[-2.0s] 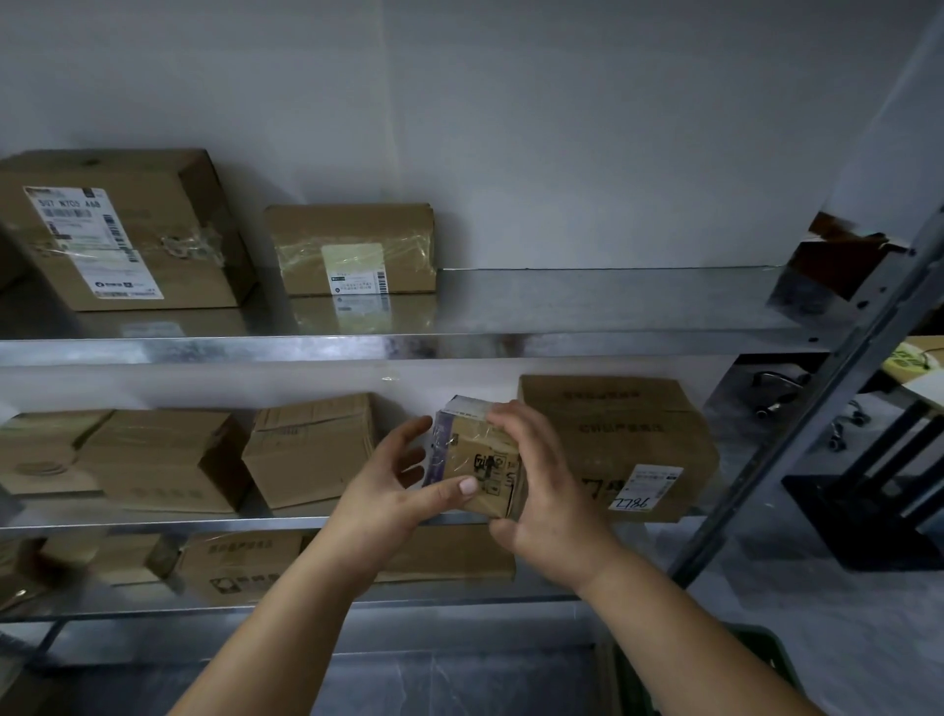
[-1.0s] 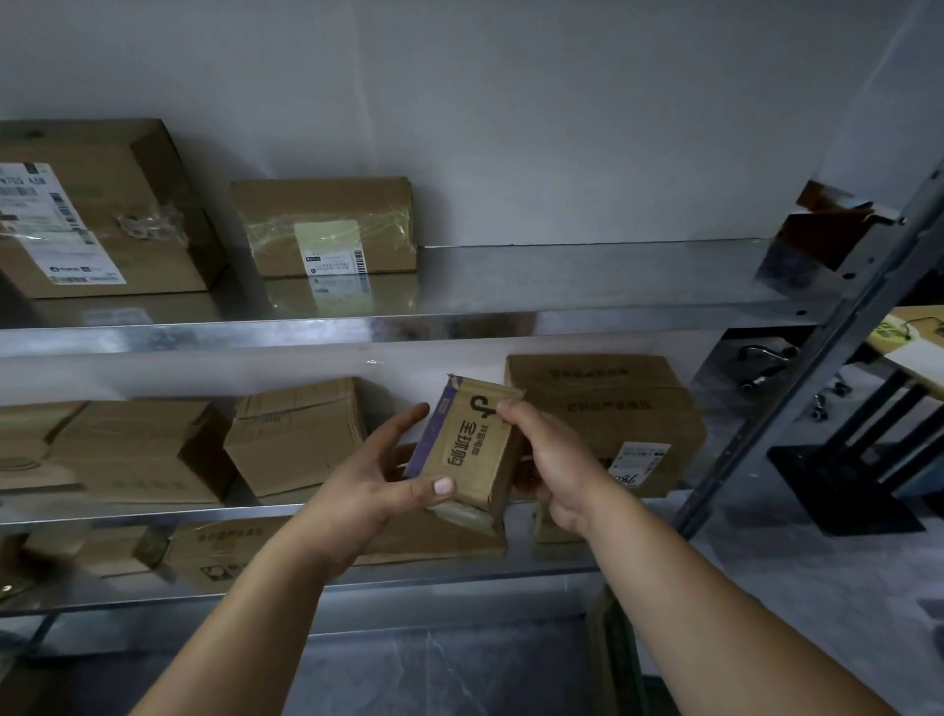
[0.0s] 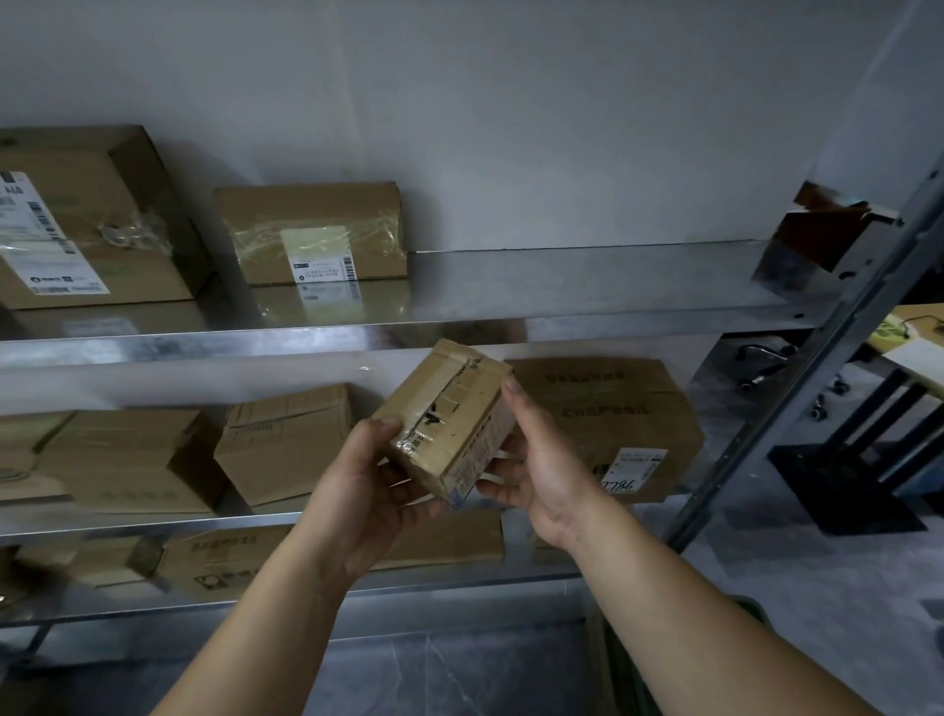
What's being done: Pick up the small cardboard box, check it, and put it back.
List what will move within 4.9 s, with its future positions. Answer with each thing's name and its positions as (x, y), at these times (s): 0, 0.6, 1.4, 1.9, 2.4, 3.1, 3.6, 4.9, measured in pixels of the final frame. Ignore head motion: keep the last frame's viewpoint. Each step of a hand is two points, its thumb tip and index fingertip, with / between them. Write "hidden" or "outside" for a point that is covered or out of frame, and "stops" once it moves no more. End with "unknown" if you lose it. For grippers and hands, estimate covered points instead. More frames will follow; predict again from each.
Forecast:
small cardboard box with purple stripe: (445, 422) (468, 431) (446, 440) (442, 443) (449, 441) (431, 434) (445, 438) (444, 429)
left hand: (397, 425)/(427, 430) (387, 400)/(400, 431) (414, 420)/(432, 432) (402, 423)/(435, 440) (416, 431)/(399, 406) (347, 393)/(372, 376) (365, 400)/(398, 379) (415, 426)/(384, 395)
right hand: (503, 381)/(485, 395) (507, 390)/(477, 420) (539, 381)/(477, 436) (509, 407)/(477, 427) (495, 452)/(484, 415) (460, 418)/(477, 386) (469, 429)/(479, 401) (487, 417)/(503, 389)

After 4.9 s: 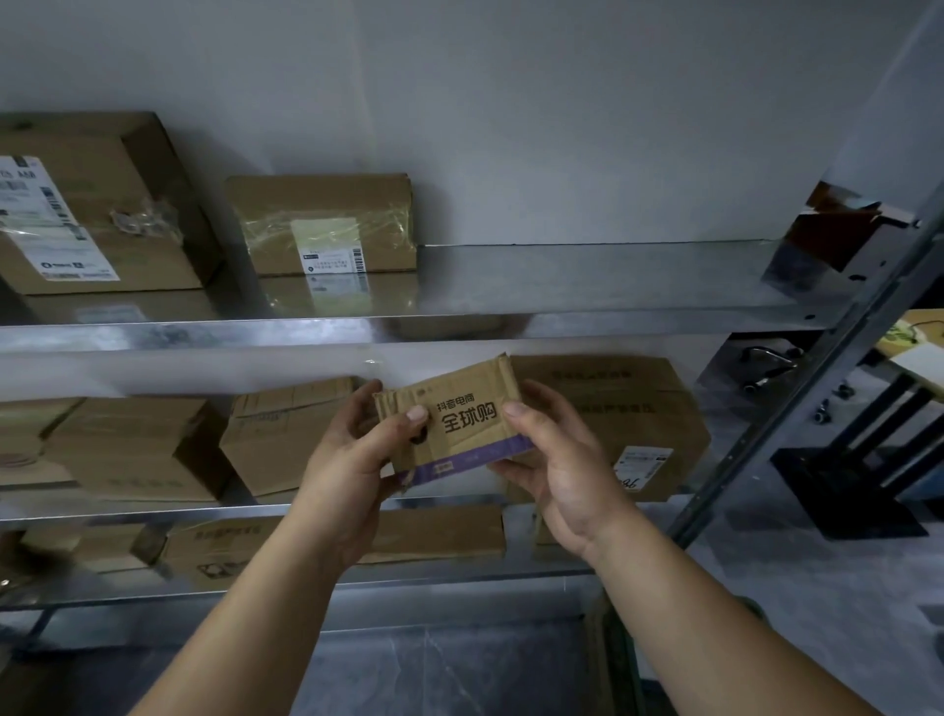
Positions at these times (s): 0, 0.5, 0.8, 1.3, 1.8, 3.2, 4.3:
small cardboard box with purple stripe: (453, 422) (483, 411) (470, 421) (470, 434) (490, 393) (457, 456) (470, 439)
left hand: (425, 418)/(392, 387) (483, 481)/(439, 350) (445, 479)/(433, 370) (437, 478)/(438, 372) (441, 412)/(427, 392) (418, 407)/(401, 404) (441, 496)/(459, 400)
right hand: (497, 411)/(512, 383) (484, 425)/(531, 371) (537, 364)/(509, 380) (509, 390)/(478, 411) (506, 440)/(533, 371) (472, 492)/(494, 397) (507, 393)/(475, 441)

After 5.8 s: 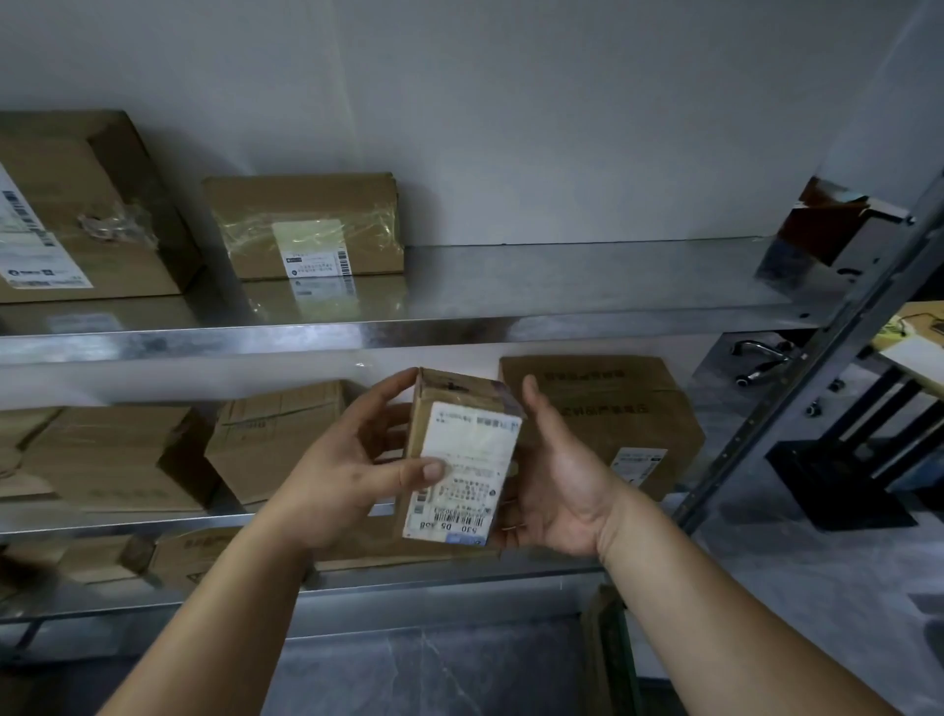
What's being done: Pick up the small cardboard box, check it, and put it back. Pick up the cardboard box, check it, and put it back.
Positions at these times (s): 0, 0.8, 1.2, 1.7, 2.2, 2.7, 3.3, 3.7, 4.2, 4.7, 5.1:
small cardboard box with purple stripe: (462, 456) (467, 425) (483, 472) (453, 445) (438, 445) (430, 440) (425, 427) (428, 421) (435, 427) stops
left hand: (441, 473)/(421, 377) (407, 432)/(401, 414) (459, 469)/(442, 408) (440, 461)/(411, 411) (409, 404)/(410, 404) (375, 394)/(399, 413) (394, 385)/(408, 403) (400, 416)/(414, 415) (411, 407)/(418, 413) (296, 387)/(307, 379) (192, 426)/(200, 417)
right hand: (526, 385)/(458, 437) (520, 409)/(505, 391) (512, 417)/(494, 381) (482, 401)/(495, 386) (465, 404)/(453, 411) (456, 388)/(443, 403) (444, 369)/(435, 399) (431, 394)/(442, 403) (446, 405)/(453, 409) (360, 387)/(373, 371) (313, 407)/(333, 392)

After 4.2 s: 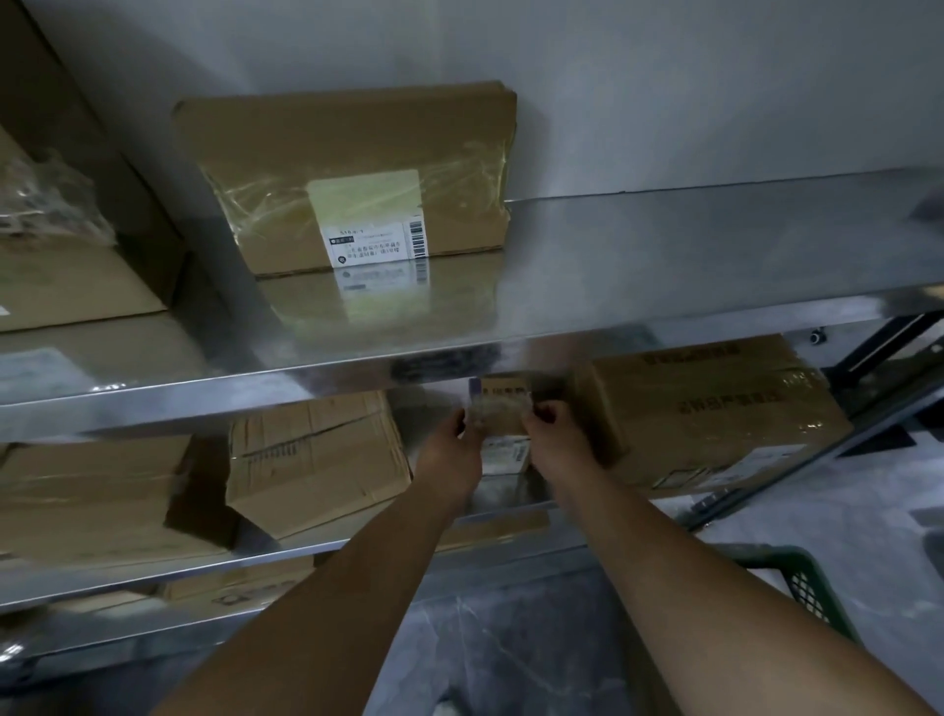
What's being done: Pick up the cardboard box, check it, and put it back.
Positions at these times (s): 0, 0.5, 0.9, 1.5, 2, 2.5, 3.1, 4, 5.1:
medium cardboard box with 7786 label: (316, 461) (316, 461) (324, 464) (333, 450) (323, 459) (332, 497) (356, 549) (364, 555) (330, 551)
left hand: (483, 412)/(484, 413) (352, 418)/(359, 401) (214, 492)/(217, 469) (251, 491)/(265, 479) (218, 498)/(218, 463) (223, 572)/(161, 483) (256, 642)/(121, 484) (248, 642)/(204, 530) outside/(187, 518)
right hand: (523, 403)/(527, 405) (432, 405)/(440, 377) (380, 445)/(393, 411) (327, 450)/(352, 437) (335, 464)/(356, 437) (376, 503)/(391, 458) (415, 540)/(440, 460) (334, 560)/(420, 433) (309, 704)/(300, 528)

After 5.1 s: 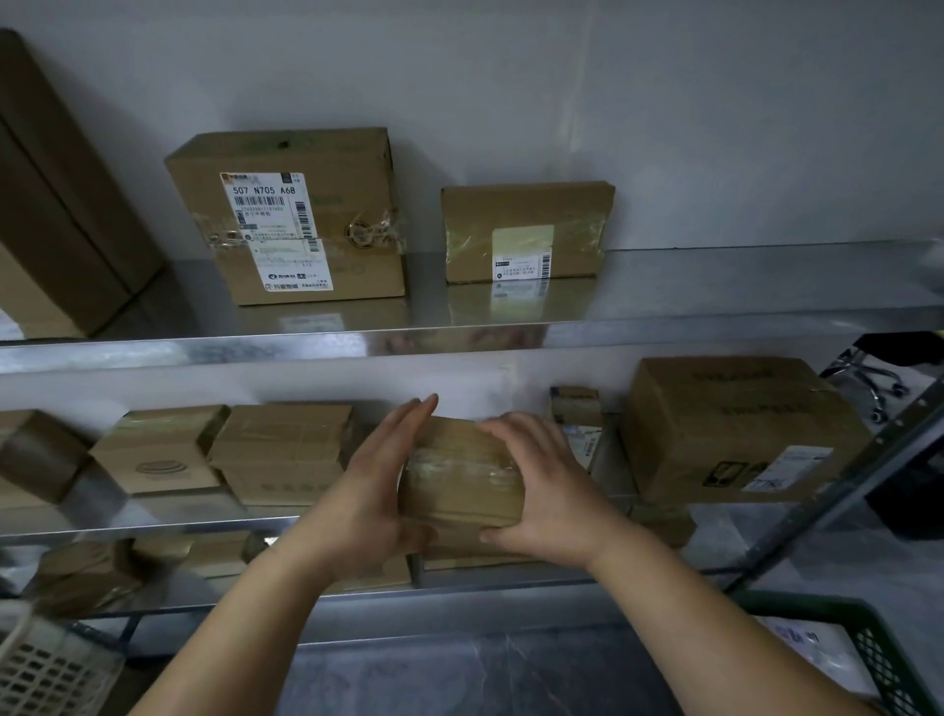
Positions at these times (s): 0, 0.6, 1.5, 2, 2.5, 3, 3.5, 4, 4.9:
medium cardboard box with 7786 label: (460, 481) (474, 459) (473, 479) (451, 442) (444, 462) (474, 443) (479, 491) (471, 480) (476, 480)
left hand: (434, 539)/(434, 392) (421, 512)/(451, 399) (411, 537)/(397, 387) (449, 469)/(382, 408) (419, 462)/(433, 414) (445, 497)/(474, 433) (442, 555)/(453, 396) (446, 522)/(411, 399) (427, 491)/(393, 422)
right hand: (475, 534)/(477, 422) (528, 408)/(510, 427) (561, 436)/(502, 484) (489, 436)/(502, 430) (479, 436)/(486, 424) (480, 466)/(536, 412) (513, 519)/(474, 404) (514, 440)/(547, 364) (505, 478)/(514, 437)

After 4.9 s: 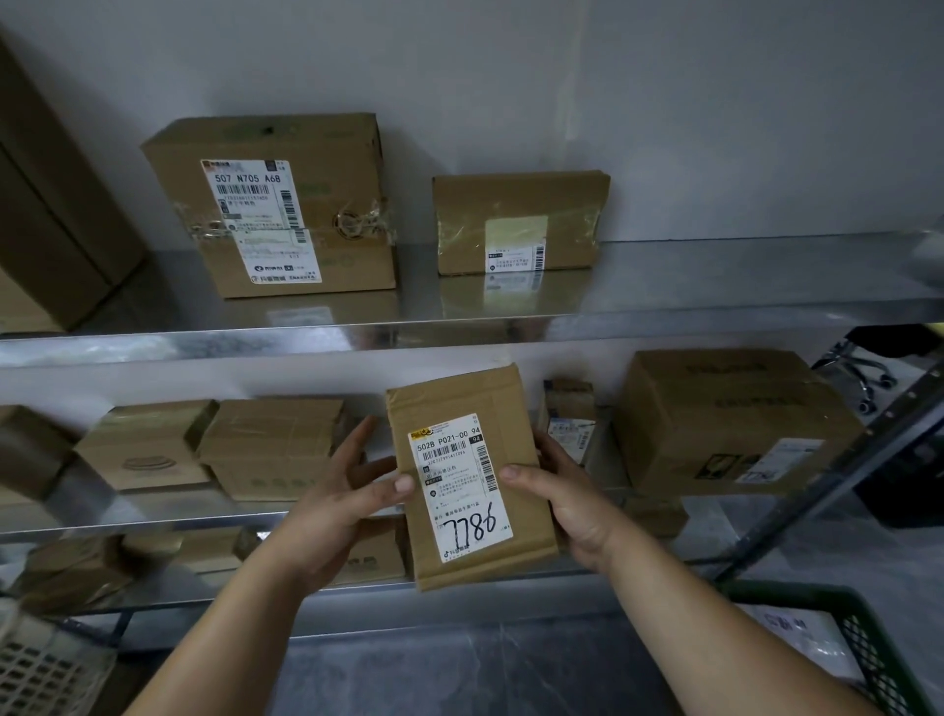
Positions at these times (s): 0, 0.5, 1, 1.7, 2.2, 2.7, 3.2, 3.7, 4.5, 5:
medium cardboard box with 7786 label: (469, 475) (466, 457) (455, 469) (456, 458) (457, 448) (439, 421) (423, 412) stops
left hand: (419, 488)/(384, 418) (437, 478)/(402, 440) (391, 453)/(424, 477) (408, 481)/(420, 466) (433, 457)/(416, 428) (395, 401)/(409, 420) (389, 378)/(400, 403) (397, 385)/(415, 418) (321, 391)/(336, 397) (195, 417)/(212, 417)
right hand: (497, 473)/(507, 432) (518, 427)/(505, 438) (526, 415)/(509, 429) (526, 417)/(510, 425) (508, 403)/(504, 413) (475, 390)/(478, 396) (452, 381)/(458, 381) (456, 391)/(457, 395) (429, 390)/(446, 381) (324, 413)/(348, 396)

